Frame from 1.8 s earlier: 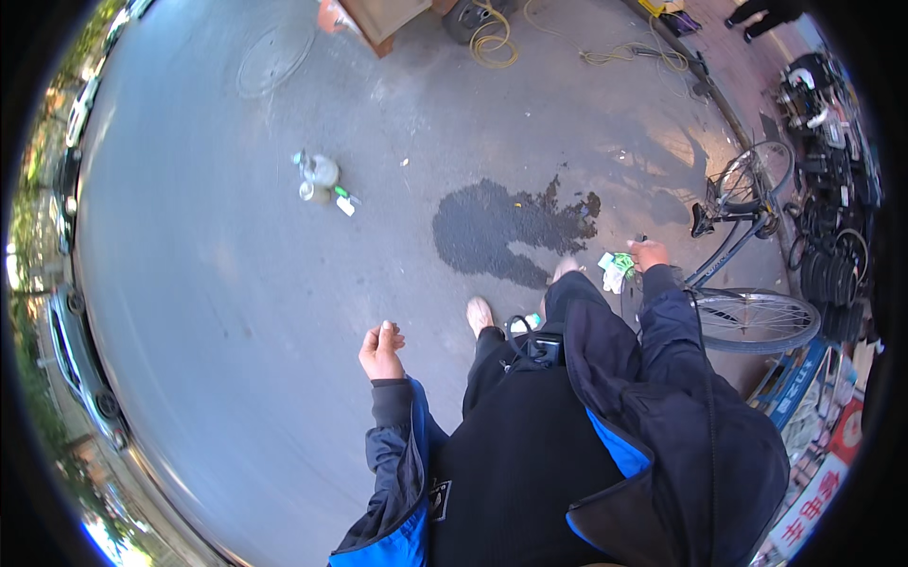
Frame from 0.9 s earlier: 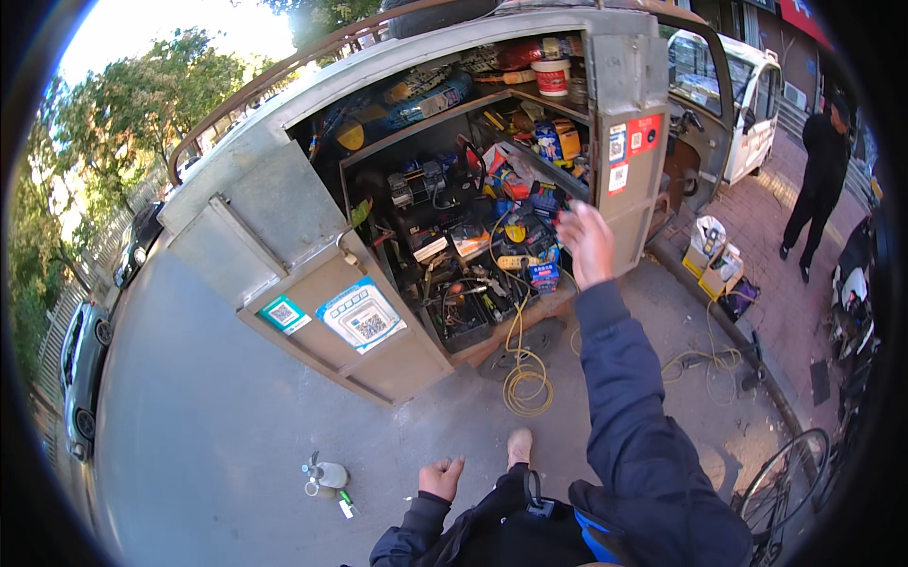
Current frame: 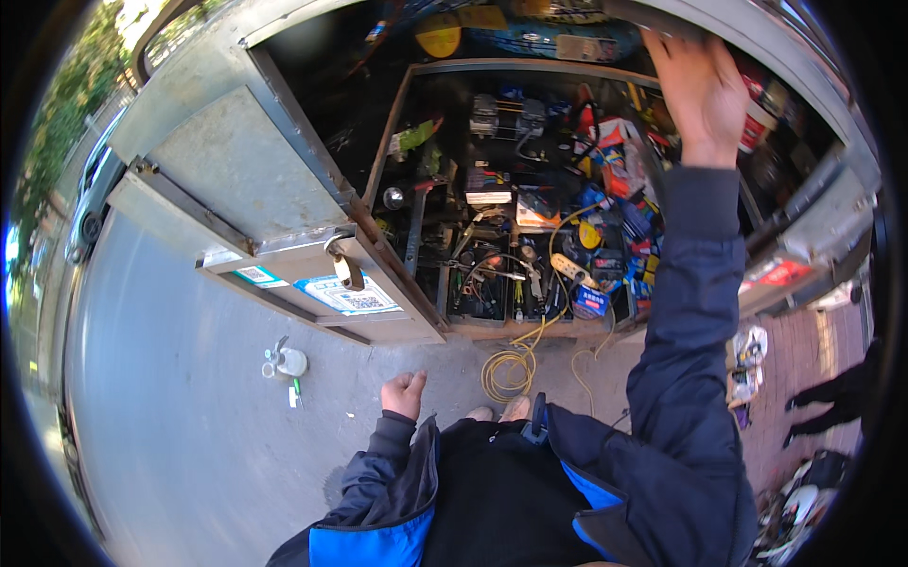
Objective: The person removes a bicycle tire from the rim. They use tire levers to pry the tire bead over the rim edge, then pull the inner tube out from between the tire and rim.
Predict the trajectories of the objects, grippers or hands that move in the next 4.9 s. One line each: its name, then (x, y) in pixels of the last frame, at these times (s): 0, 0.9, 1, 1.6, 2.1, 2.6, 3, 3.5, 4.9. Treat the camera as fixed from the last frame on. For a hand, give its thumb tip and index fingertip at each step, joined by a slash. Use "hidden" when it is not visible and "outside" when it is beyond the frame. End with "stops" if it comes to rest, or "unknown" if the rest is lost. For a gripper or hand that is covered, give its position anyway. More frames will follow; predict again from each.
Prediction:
small metal valve tool: hidden hidden hidden hidden hidden hidden (386, 421) (318, 523) outside
left hand: (423, 372)/(413, 395) (412, 399)/(415, 420) (416, 402)/(421, 424) (436, 478)/(449, 494) (417, 411)/(424, 418) (372, 426)/(376, 423) (385, 431)/(389, 430) outside unknown
right hand: (706, 35)/(675, 7) (388, 146)/(361, 135) (391, 146)/(370, 134) (466, 313)/(464, 313) (424, 364)/(427, 355) (432, 333)/(436, 332) (384, 417)/(386, 419) (315, 519)/(317, 522) outside

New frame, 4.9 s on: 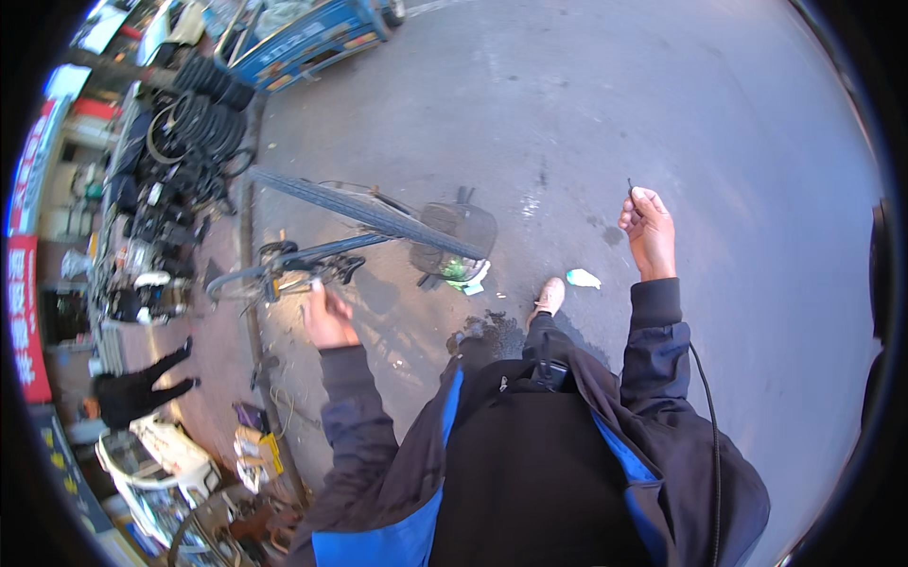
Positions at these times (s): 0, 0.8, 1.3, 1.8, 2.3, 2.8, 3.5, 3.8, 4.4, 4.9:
bicycle front wheel with tire: (366, 215) (359, 219) (363, 210) (356, 239) (371, 254) (370, 255) (376, 243) (362, 225) (358, 227) (349, 220)
small metal valve tool: (631, 191) (453, 121) (361, 161) (383, 193) (414, 235) (414, 241) (419, 241) hidden hidden hidden
left hand: (313, 285)/(324, 297) (278, 196)/(285, 198) (317, 211)/(314, 216) (391, 240)/(392, 260) (436, 251)/(432, 258) (434, 250)/(430, 253) (434, 244)/(429, 252) (431, 241)/(424, 249) (428, 240)/(428, 255) (421, 238)/(426, 249)
right hand: (637, 194)/(632, 195) (462, 116)/(458, 121) (364, 149)/(366, 160) (378, 183)/(384, 191) (406, 226)/(416, 232) (407, 233)/(417, 236) (411, 233)/(419, 236) (411, 235)/(420, 237) (416, 237)/(423, 238) (419, 230)/(414, 231)

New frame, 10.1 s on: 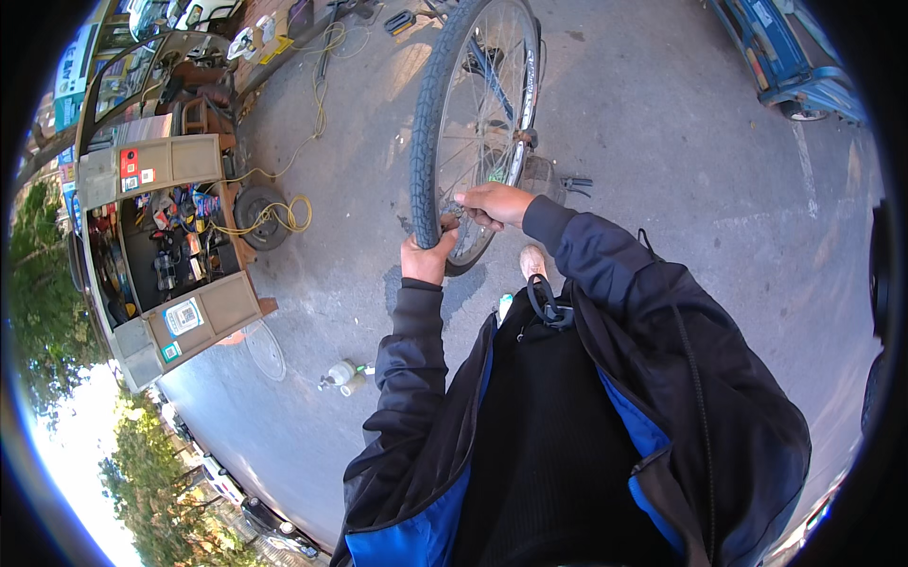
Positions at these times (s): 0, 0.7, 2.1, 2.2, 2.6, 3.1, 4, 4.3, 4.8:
small metal valve tool: (460, 208) (460, 210) (460, 211) (459, 211) (460, 211) (459, 213) (459, 218) (452, 228) (454, 226)
right hand: (460, 201)/(466, 214) (459, 199)/(466, 213) (461, 200)/(461, 211) (463, 201)/(460, 211) (459, 201)/(462, 215) (458, 200)/(461, 212) (461, 208)/(459, 214) (455, 221)/(454, 226) (457, 220)/(454, 226)

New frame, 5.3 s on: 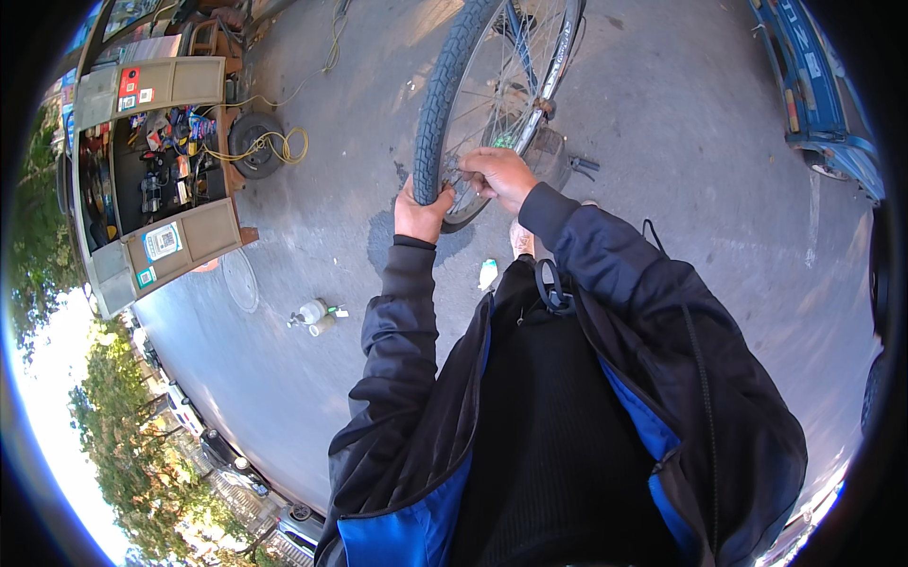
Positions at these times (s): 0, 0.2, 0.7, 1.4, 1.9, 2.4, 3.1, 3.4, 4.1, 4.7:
bicycle front wheel with tire: (494, 88) (494, 87) (491, 94) (529, 98) (538, 109) stops
small metal valve tool: (460, 173) (464, 172) (497, 191) (397, 275) (251, 199) hidden hidden hidden hidden hidden
left hand: (450, 190)/(442, 180) (447, 194)/(428, 187) (435, 205)/(413, 206) (426, 246)/(412, 223) (320, 340)/(322, 335) (266, 269)/(271, 266) (213, 199)/(218, 197) (204, 202)/(208, 200) (209, 179)/(214, 179) (244, 97)/(249, 99)
right hand: (464, 163)/(462, 169) (478, 159)/(475, 163) (501, 181)/(502, 183) (384, 265)/(391, 259) (239, 186)/(238, 193) (273, 131)/(273, 135) (221, 117)/(221, 119) (206, 128)/(204, 129) (257, 107)/(263, 104) (336, 78)/(344, 76)

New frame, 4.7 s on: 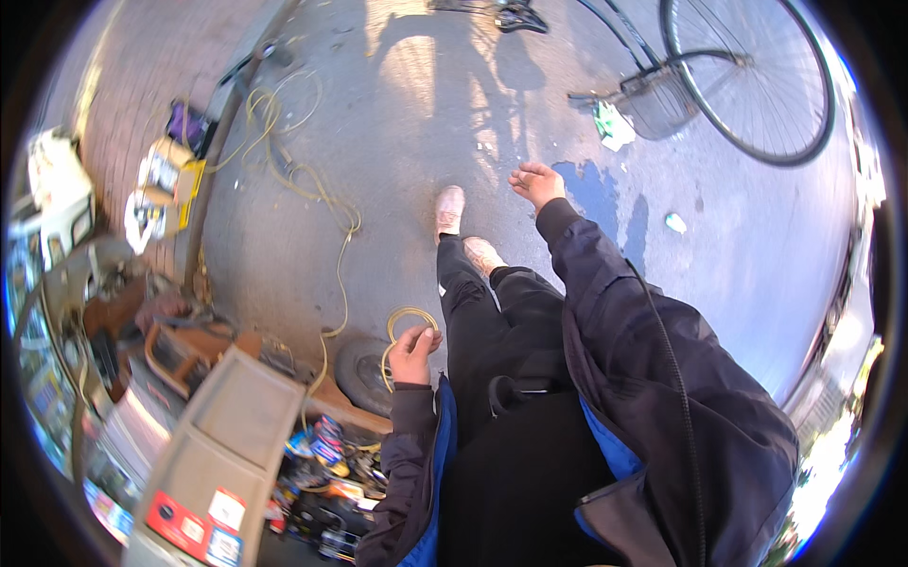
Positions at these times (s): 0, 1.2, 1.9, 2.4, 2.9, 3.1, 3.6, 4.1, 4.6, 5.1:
left hand: (427, 330)/(430, 326) (472, 238)/(490, 249) (452, 228)/(459, 239) (546, 194)/(536, 203) (606, 245)/(594, 245) (588, 254)/(575, 251) (589, 293)/(578, 286) (474, 425)/(468, 410) (462, 528)/(451, 522) (448, 532)/(437, 529)
right hand: (519, 176)/(518, 169) (559, 152)/(564, 145) (584, 200)/(577, 200) (788, 459)/(793, 450) unknown

